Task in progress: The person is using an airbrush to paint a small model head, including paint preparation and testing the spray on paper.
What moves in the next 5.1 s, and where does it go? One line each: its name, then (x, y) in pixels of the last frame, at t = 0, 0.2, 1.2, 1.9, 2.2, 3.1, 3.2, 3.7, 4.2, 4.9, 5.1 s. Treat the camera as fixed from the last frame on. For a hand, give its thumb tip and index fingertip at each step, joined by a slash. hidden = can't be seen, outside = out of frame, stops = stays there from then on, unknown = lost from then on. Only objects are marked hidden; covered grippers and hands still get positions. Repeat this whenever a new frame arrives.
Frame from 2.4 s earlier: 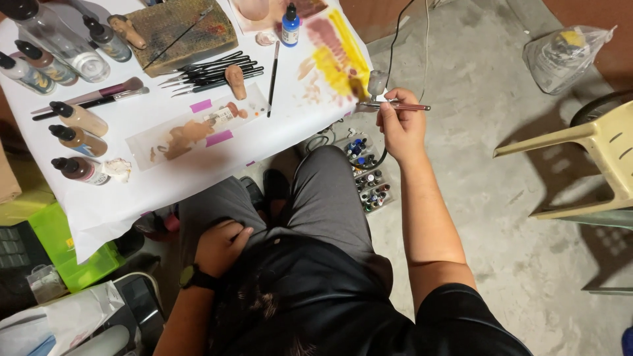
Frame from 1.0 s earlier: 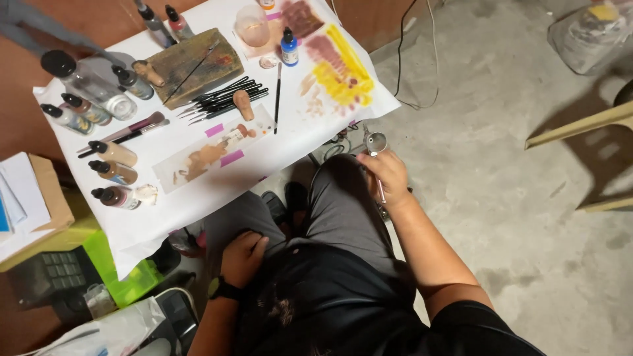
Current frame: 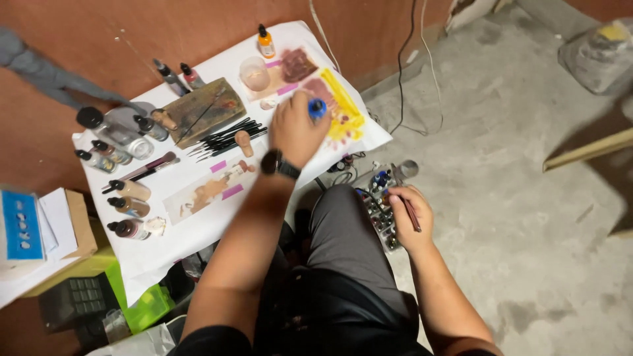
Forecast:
airbrush with red handle and paint cup: (404, 198) (390, 202) (395, 206) (384, 205) (395, 211) (407, 231) stops
blue paint bottle: (315, 109) (353, 195) (362, 218) (362, 216) (360, 216) (396, 190) (399, 189) (405, 189) (407, 192) stops
black bottle cap: (316, 105) (363, 192) (373, 212) (372, 210) (379, 211) (399, 223) stops
left hand: (329, 118)/(312, 108) (361, 203)/(355, 181) (373, 225)/(363, 200) (370, 225)/(363, 201) (369, 227)/(363, 203) (391, 194)/(397, 179) (394, 191)/(400, 178) (388, 180)/(403, 181) (390, 183)/(405, 183) stops
right hand: (391, 197)/(388, 192) (371, 202)/(374, 193) (382, 206)/(382, 207) (372, 216)/(375, 203) (376, 213)/(379, 203) (391, 228)/(394, 215) stops

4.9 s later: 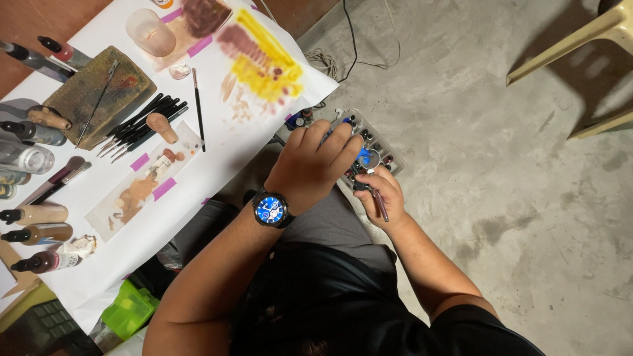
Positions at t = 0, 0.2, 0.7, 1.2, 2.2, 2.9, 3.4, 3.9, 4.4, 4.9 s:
airbrush with red handle and paint cup: (373, 190) (373, 190) (393, 172) (385, 166) (378, 158) (355, 155) (351, 146) (347, 60) (341, 64) (341, 68)
blue paint bottle: (360, 154) (360, 154) (343, 155) (353, 179) (347, 175) (334, 169) (324, 166) (217, 201) (146, 225) (142, 226)
black bottle cap: (360, 186) (360, 186) (378, 171) (372, 172) (364, 164) (347, 160) (339, 156) (221, 186) (139, 210) (135, 211)
left hand: (340, 144)/(359, 138) (340, 144)/(359, 138) (346, 165)/(345, 141) (348, 179)/(358, 173) (353, 182)/(349, 168) (346, 177)/(330, 158) (334, 172)/(318, 153) (234, 200)/(210, 182) (160, 217)/(132, 209) (157, 220)/(130, 211)
right hand: (355, 190)/(356, 176) (357, 191)/(358, 176) (373, 176)/(376, 160) (369, 177)/(365, 165) (363, 167)/(365, 160) (343, 164)/(344, 158) (338, 153)/(341, 149) (342, 64)/(338, 48) (335, 69)/(331, 57) (334, 72)/(338, 64)

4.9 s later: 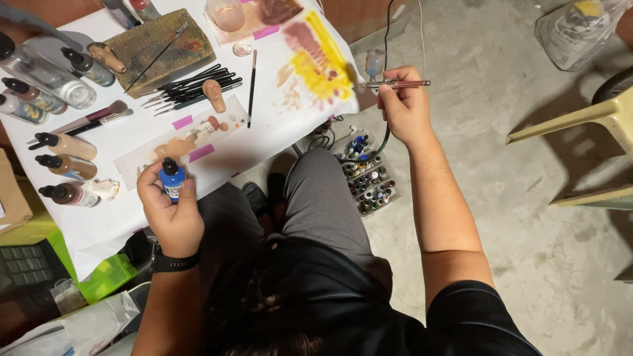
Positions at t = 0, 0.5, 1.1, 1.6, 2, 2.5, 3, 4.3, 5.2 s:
airbrush with red handle and paint cup: (391, 84) (392, 85) (397, 83) (399, 86) (398, 89) (399, 90) (397, 91) (405, 92) (400, 125)
blue paint bottle: (172, 181) (169, 181) (165, 182) (168, 183) (167, 182) (167, 183) (167, 182) (166, 183) (102, 125)
black bottle cap: (169, 165) (165, 165) (161, 167) (163, 168) (163, 168) (163, 168) (162, 167) (161, 168) (95, 121)
left hand: (187, 180)/(164, 164) (183, 180)/(160, 164) (180, 181)/(155, 166) (182, 182)/(157, 167) (181, 183)/(157, 168) (180, 183)/(157, 169) (180, 183)/(156, 169) (179, 183)/(156, 169) (117, 125)/(86, 109)
right hand: (383, 86)/(389, 80) (385, 86)/(391, 81) (388, 85)/(394, 78) (389, 87)/(396, 82) (390, 91)/(392, 82) (389, 90)/(395, 82) (387, 92)/(395, 87) (394, 92)/(402, 87) (392, 126)/(390, 119)

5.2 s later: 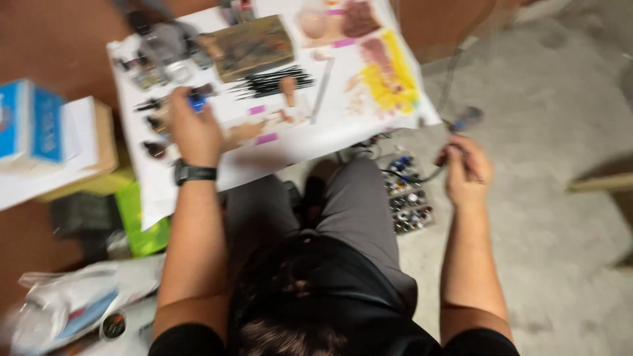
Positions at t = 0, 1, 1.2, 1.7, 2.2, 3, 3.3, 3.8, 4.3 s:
airbrush with red handle and paint cup: (461, 146) (433, 178) (432, 179) (433, 181) (428, 182) (424, 179) (423, 178) (435, 175) (435, 149)
left hand: (206, 104)/(187, 85) (464, 228)/(458, 218) (453, 232)/(451, 217) (460, 231)/(451, 225) (454, 225)/(447, 223) (450, 222)/(445, 218) (449, 220)/(442, 218) (429, 220)/(436, 209) (299, 220)/(299, 213)
right hand: (452, 146)/(451, 140) (428, 187)/(424, 177) (428, 191)/(424, 182) (425, 195)/(421, 181) (422, 197)/(417, 185) (417, 196)/(414, 178) (419, 194)/(414, 182) (424, 171)/(434, 158) (427, 148)/(435, 138)

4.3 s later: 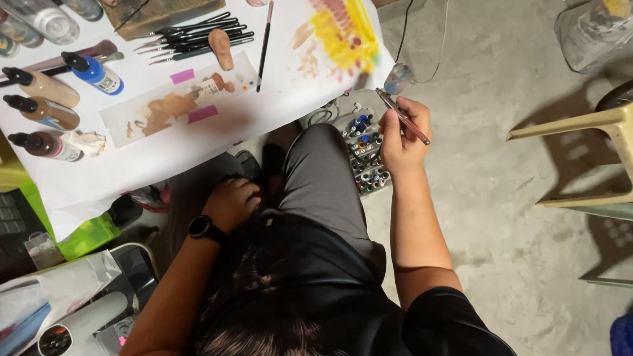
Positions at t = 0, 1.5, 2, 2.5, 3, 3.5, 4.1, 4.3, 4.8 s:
airbrush with red handle and paint cup: (401, 114) (389, 125) (388, 113) (383, 98) (385, 107) (405, 118) (417, 113) (403, 119) (379, 137)
small model head: (221, 45) (221, 45) (221, 45) (221, 45) (221, 45) (220, 43) (244, 27) (270, 30) (292, 38)
left hand: (258, 198)/(258, 190) (254, 199)/(253, 188) (346, 188)/(347, 183) (313, 191)/(315, 187) (294, 184)/(297, 182) (238, 60)/(214, 64) (251, 48)/(241, 45) (274, 54)/(270, 52) (295, 61)/(298, 66)
right hand: (393, 112)/(401, 101) (382, 121)/(388, 112) (383, 110)/(392, 97) (373, 95)/(383, 86) (377, 104)/(386, 95) (396, 115)/(408, 102) (407, 106)/(419, 93) (389, 113)/(402, 97) (365, 126)/(375, 112)

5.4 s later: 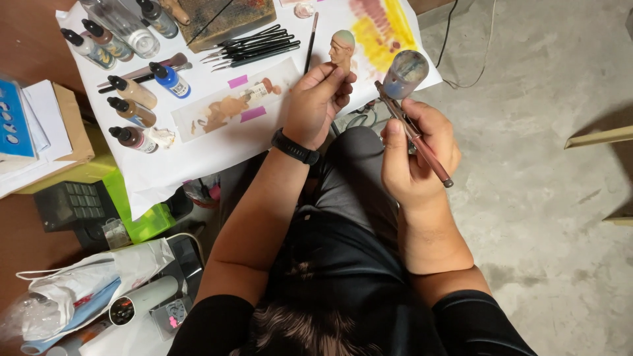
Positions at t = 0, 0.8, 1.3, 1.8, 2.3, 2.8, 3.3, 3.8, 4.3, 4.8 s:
airbrush with red handle and paint cup: (409, 131) (399, 133) (399, 130) (403, 133) (403, 135) (406, 138) (410, 135) (406, 136) (406, 131) (392, 133)
left hand: (341, 71)/(347, 68) (342, 72)/(346, 68) (343, 71)/(347, 68) (342, 69)/(348, 67) (342, 72)/(350, 70) (346, 74)/(350, 71) (345, 72)/(339, 64) (343, 72)/(329, 63) (339, 71)/(325, 67) (331, 68)/(320, 68)
right hand: (397, 122)/(410, 106) (386, 127)/(408, 106) (387, 123)/(403, 103) (389, 124)/(405, 115) (389, 127)/(404, 117) (393, 130)/(411, 114) (395, 128)/(414, 118) (392, 128)/(409, 118) (392, 124)/(407, 110) (380, 129)/(393, 110)

